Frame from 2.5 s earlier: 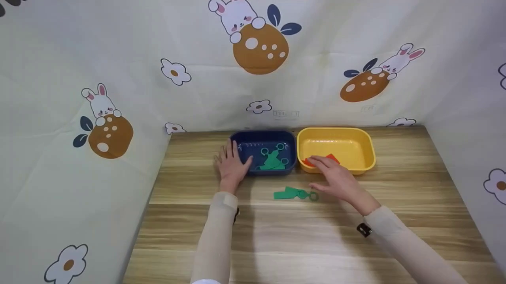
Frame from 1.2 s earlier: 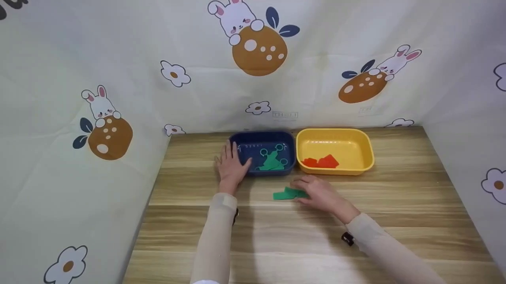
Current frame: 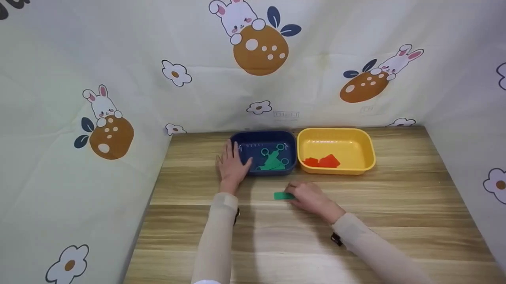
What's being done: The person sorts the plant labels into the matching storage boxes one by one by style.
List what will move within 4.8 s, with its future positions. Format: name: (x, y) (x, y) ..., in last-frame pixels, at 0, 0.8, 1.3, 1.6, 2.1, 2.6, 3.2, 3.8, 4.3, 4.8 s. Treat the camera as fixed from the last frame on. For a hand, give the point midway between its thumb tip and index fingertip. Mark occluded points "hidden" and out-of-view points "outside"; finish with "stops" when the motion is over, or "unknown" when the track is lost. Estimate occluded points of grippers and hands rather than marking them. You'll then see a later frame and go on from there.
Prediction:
green plant label with ring: (285, 196) (284, 197) (284, 193) (284, 191) (284, 188) (283, 185) (283, 179) (284, 168) (286, 166) (281, 164)
right hand: (284, 200) (282, 198) (284, 194) (284, 192) (284, 190) (283, 186) (282, 181) (279, 169) (281, 167) (283, 157)

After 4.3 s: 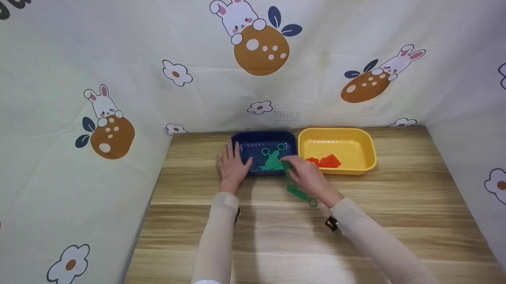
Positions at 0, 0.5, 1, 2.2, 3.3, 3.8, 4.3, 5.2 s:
right hand: (281, 167) (284, 157) (283, 154) (281, 164) (286, 181) (292, 183) (295, 191) (303, 197)

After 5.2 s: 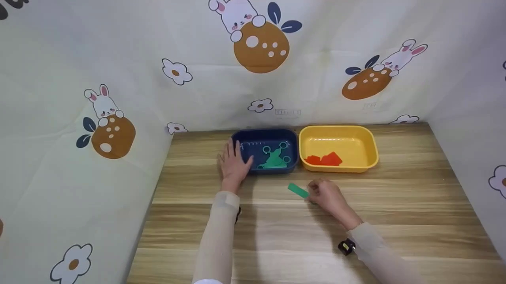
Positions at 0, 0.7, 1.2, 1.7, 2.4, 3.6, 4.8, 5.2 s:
green plant label with ring: (300, 192) (301, 192) (300, 190) (295, 188) (295, 188) (297, 195) (285, 165) (282, 153)
right hand: (305, 195) (308, 198) (291, 192) (288, 191) (290, 191) (290, 184) (289, 156) (289, 149)

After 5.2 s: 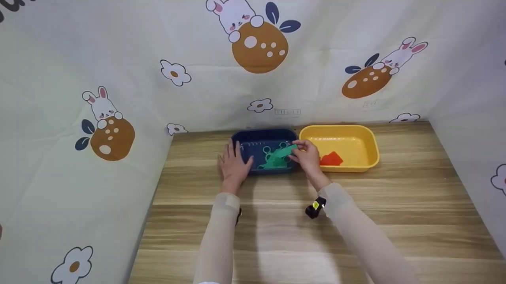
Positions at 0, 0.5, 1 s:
right hand: (289, 149) (284, 155) (280, 158)

